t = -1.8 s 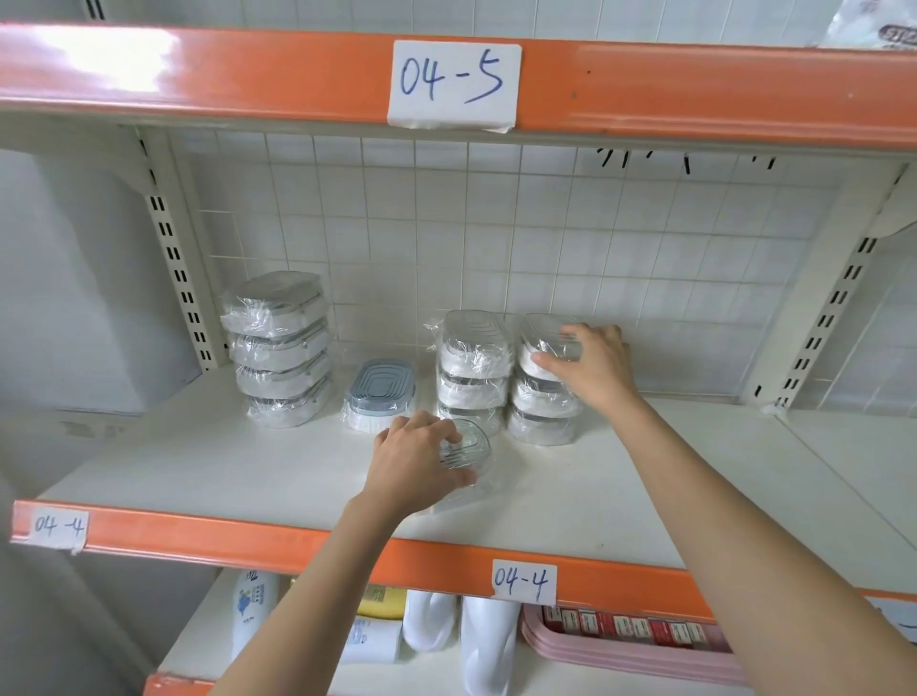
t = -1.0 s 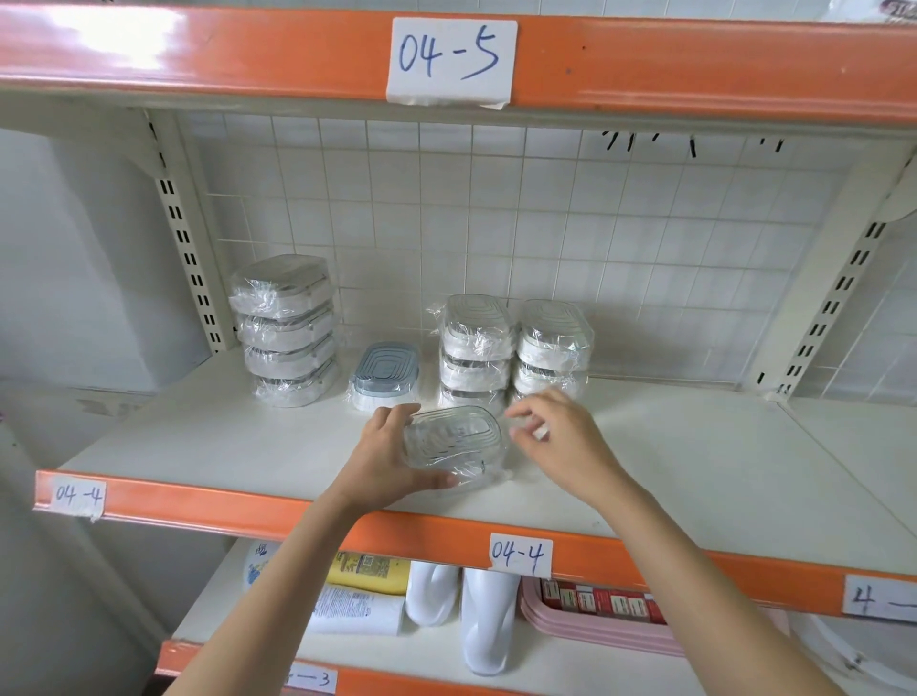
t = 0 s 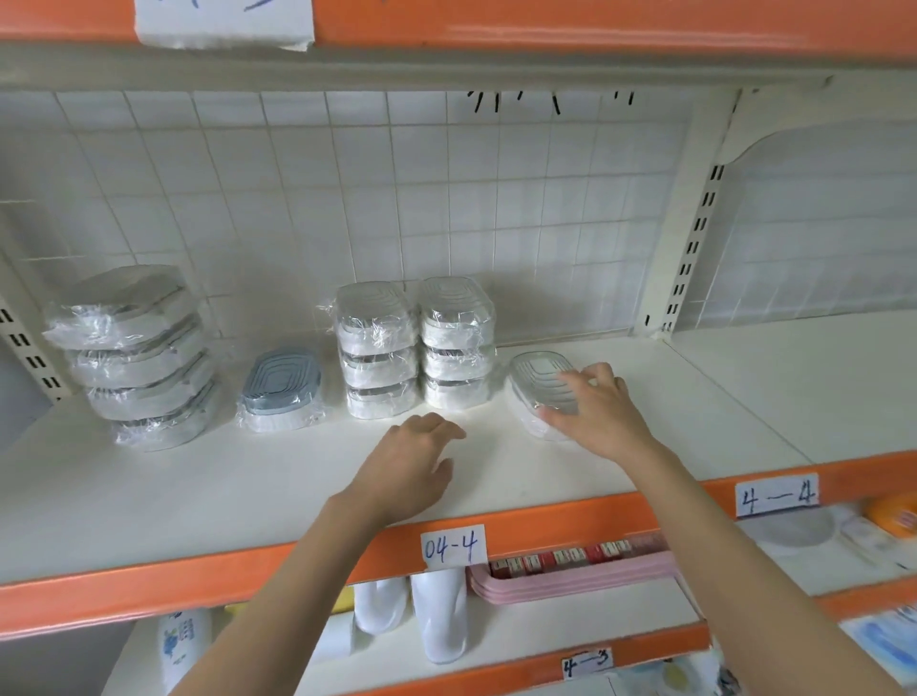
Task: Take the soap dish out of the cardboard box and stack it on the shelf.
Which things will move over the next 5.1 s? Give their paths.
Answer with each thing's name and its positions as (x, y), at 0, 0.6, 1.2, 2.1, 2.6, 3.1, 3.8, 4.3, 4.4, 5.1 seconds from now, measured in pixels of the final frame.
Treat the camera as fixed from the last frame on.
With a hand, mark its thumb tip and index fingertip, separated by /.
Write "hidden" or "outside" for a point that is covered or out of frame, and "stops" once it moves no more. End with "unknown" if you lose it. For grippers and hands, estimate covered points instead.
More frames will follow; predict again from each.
wrapped soap dish with pale green lid: (545, 390) (530, 356) stops
wrapped soap dish with lilac-grey lid: hidden hidden hidden hidden hidden hidden hidden hidden outside (409, 459)
wrapped soap dish with blue lid: hidden hidden hidden hidden hidden hidden hidden hidden outside (522, 449)
left hand: (451, 450)/(466, 419) (428, 454)/(428, 428) (344, 585)/(320, 568) unknown
right hand: (538, 403)/(558, 371) (539, 378)/(552, 348) (548, 443)/(539, 415) unknown

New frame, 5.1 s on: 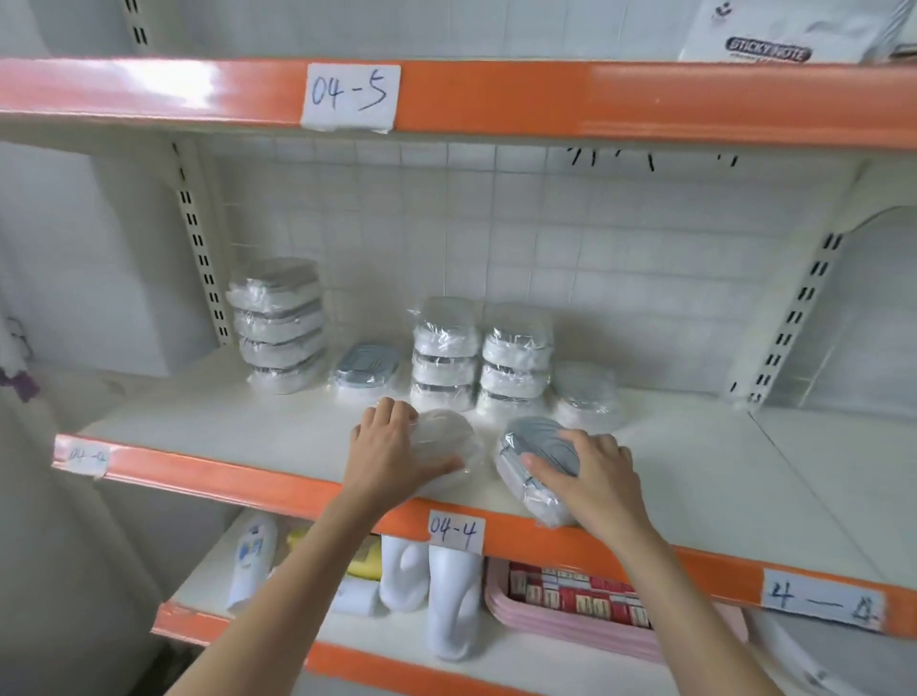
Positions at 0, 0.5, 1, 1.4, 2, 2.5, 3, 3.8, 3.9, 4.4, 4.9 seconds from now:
wrapped soap dish with lilac-grey lid: (440, 446) (441, 442) (393, 434) (368, 435) (373, 431) (407, 435) (431, 442) (701, 481) (714, 471) (692, 422) (679, 408)
wrapped soap dish with blue lid: (539, 465) (537, 454) (475, 452) (487, 432) (345, 354) (369, 344) stops
left hand: (471, 458)/(418, 416) (438, 470)/(416, 408) (429, 441)/(415, 410) (505, 462)/(465, 399) (353, 356)/(311, 338) (388, 350)/(340, 328) (426, 411)/(417, 392) (621, 434)/(621, 411) (619, 426)/(619, 391) (602, 429)/(619, 404) (617, 428)/(620, 386)
right hand: (526, 456)/(555, 431) (515, 456)/(559, 432) (559, 446)/(526, 423) (526, 431)/(519, 407) (403, 420)/(390, 407) (437, 425)/(423, 419) (461, 432)/(451, 424) (700, 497)/(698, 448) (711, 489)/(716, 439) (673, 429)/(697, 401) (666, 416)/(689, 396)

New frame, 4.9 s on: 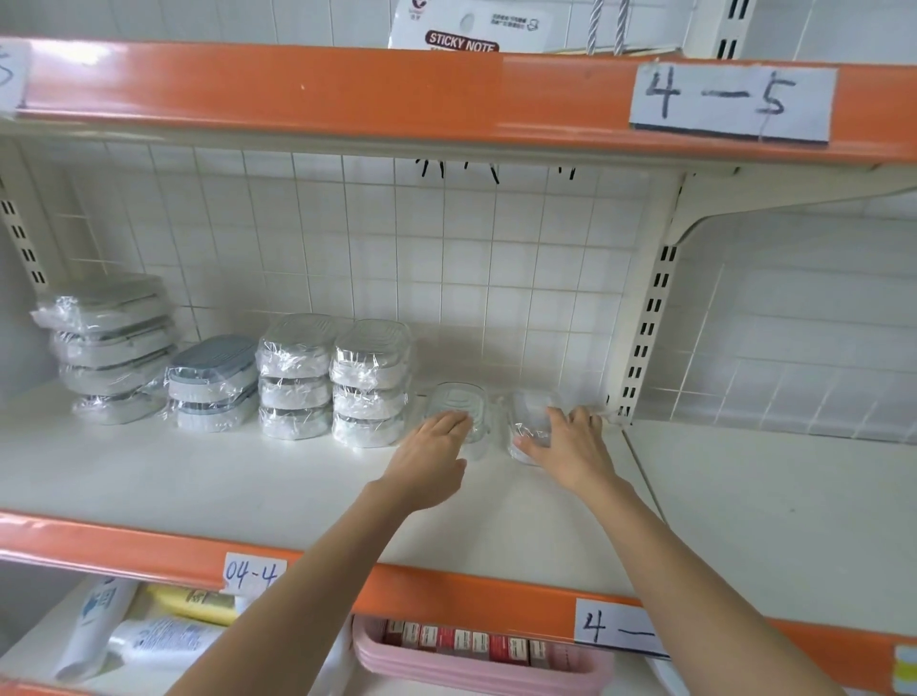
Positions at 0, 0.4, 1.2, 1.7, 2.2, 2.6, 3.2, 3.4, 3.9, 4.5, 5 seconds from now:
wrapped green-lidded soap dish with perforated base: hidden hidden hidden hidden hidden hidden hidden hidden hidden outside (265, 457)
wrapped green-lidded soap dish with perforated base: hidden hidden hidden hidden hidden hidden hidden hidden hidden (197, 518) (363, 464)
left hand: (463, 449)/(472, 404) (345, 449)/(340, 425) unknown
right hand: (518, 433)/(549, 411) (530, 440)/(531, 421) outside unknown

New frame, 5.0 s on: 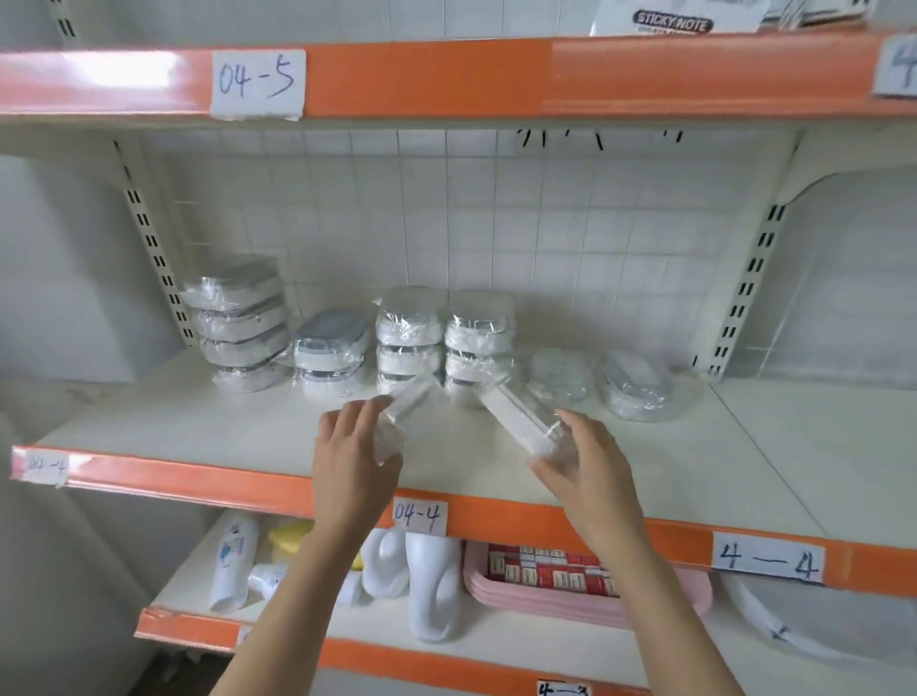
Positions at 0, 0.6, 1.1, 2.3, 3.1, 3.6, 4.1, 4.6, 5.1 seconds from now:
wrapped green-lidded soap dish with perforated base: (404, 416) (419, 429) (438, 429) (495, 441) (568, 320) (562, 327) stops
wrapped green-lidded soap dish with perforated base: (524, 416) (517, 430) (534, 417) (552, 364) stops
left hand: (387, 461)/(388, 401) (454, 456)/(412, 431) (435, 455)/(428, 401) (489, 472)/(480, 403) (491, 438)/(485, 415) (484, 436)/(481, 414) (441, 410)/(438, 395) (296, 505)/(302, 489) outside
right hand: (533, 462)/(549, 414) (497, 463)/(519, 438) (524, 433)/(551, 405) (521, 469)/(504, 409) (552, 332)/(585, 304) (537, 361)/(576, 313) (585, 360)/(599, 345) (511, 465)/(505, 454) (61, 646)/(49, 643)

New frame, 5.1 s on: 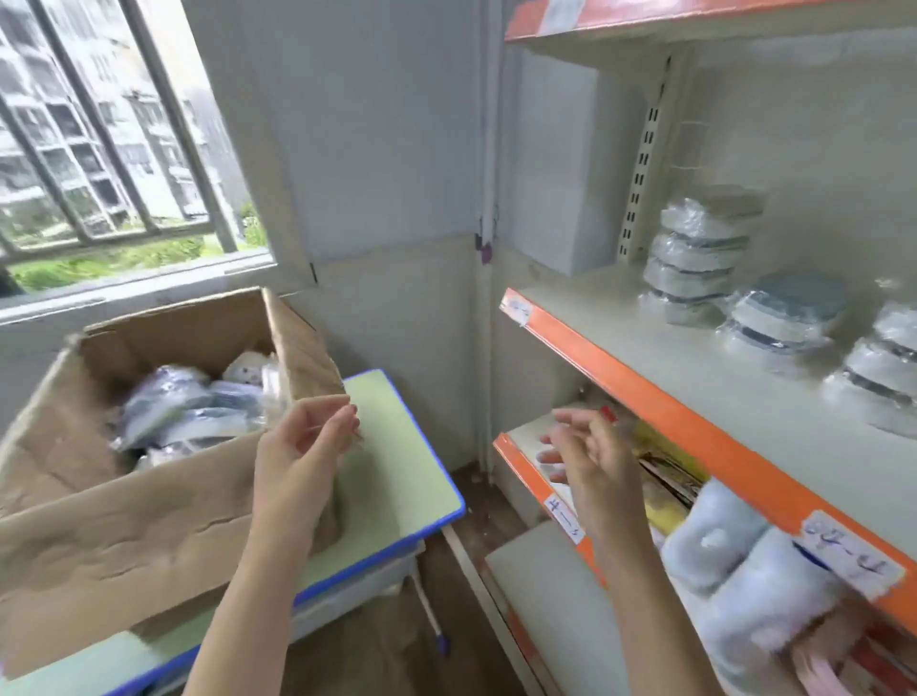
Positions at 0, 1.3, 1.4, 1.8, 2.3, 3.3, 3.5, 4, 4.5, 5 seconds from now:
wrapped soap dish with blue lid: (158, 399) (144, 378) (146, 383) (128, 351) (135, 311) (796, 409) (865, 398) (900, 421) (851, 403) (802, 403)
wrapped soap dish with blue lid: (218, 413) (183, 401) (182, 401) (151, 372) (200, 304) outside outside outside outside (814, 353)
left hand: (349, 410)/(355, 404) (156, 409)/(134, 394) (153, 425)/(140, 404) (146, 356)/(120, 357) (148, 313)/(133, 315) (756, 392)/(740, 403) (827, 376)/(807, 385) (871, 495)/(868, 432) (856, 442)/(836, 402) (848, 409)/(780, 336)
right hand: (547, 426)/(546, 420) (185, 422)/(222, 407) (182, 426)/(228, 402) (174, 375)/(206, 353) (253, 335)/(298, 320) outside outside outside outside (879, 393)/(867, 370)

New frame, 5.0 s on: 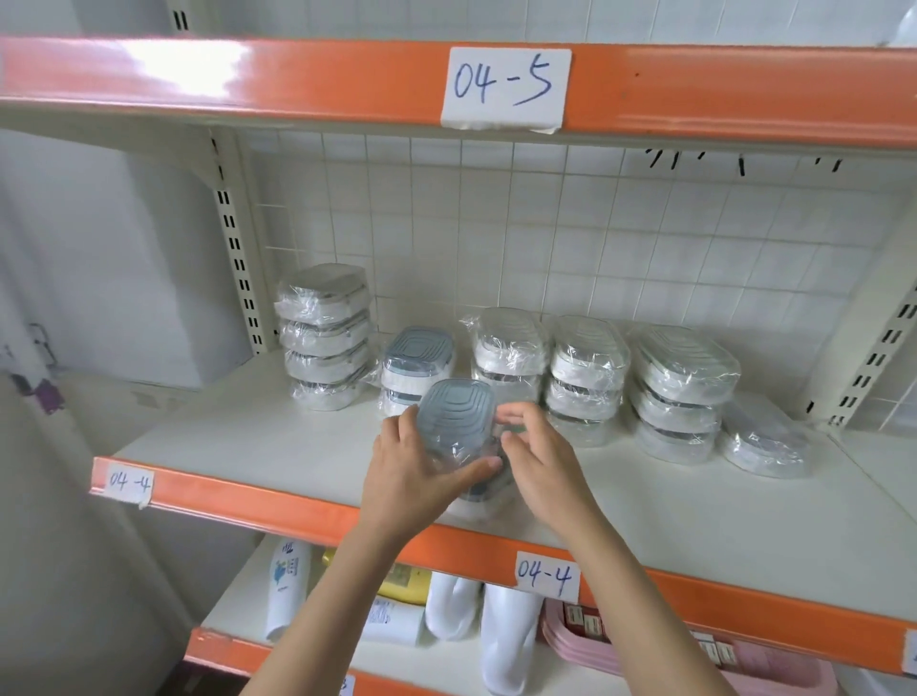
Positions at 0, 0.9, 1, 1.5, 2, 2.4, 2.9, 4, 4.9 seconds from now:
wrapped soap dish with blue lid: (480, 492) (480, 492) (480, 492) (480, 492) (480, 492) (480, 492) (475, 464) (476, 453) (426, 293)
wrapped soap dish with blue lid: (458, 425) (442, 418) (461, 421) (478, 425) (499, 443) (431, 434) (412, 328) (424, 337) (424, 337)
left hand: (498, 460)/(427, 404) (483, 463)/(420, 421) (476, 450)/(439, 440) (434, 415)/(436, 407) (472, 437)/(469, 395) (419, 470)/(396, 410) (435, 331)/(370, 318) (496, 494)/(447, 434) (449, 284)/(390, 265)
right hand: (507, 431)/(492, 412) (488, 408)/(489, 405) (483, 412)/(493, 405) (488, 456)/(509, 395) (520, 481)/(524, 403) (474, 444)/(488, 419) (480, 451)/(479, 436) (544, 461)/(516, 442) (497, 464)/(490, 456)

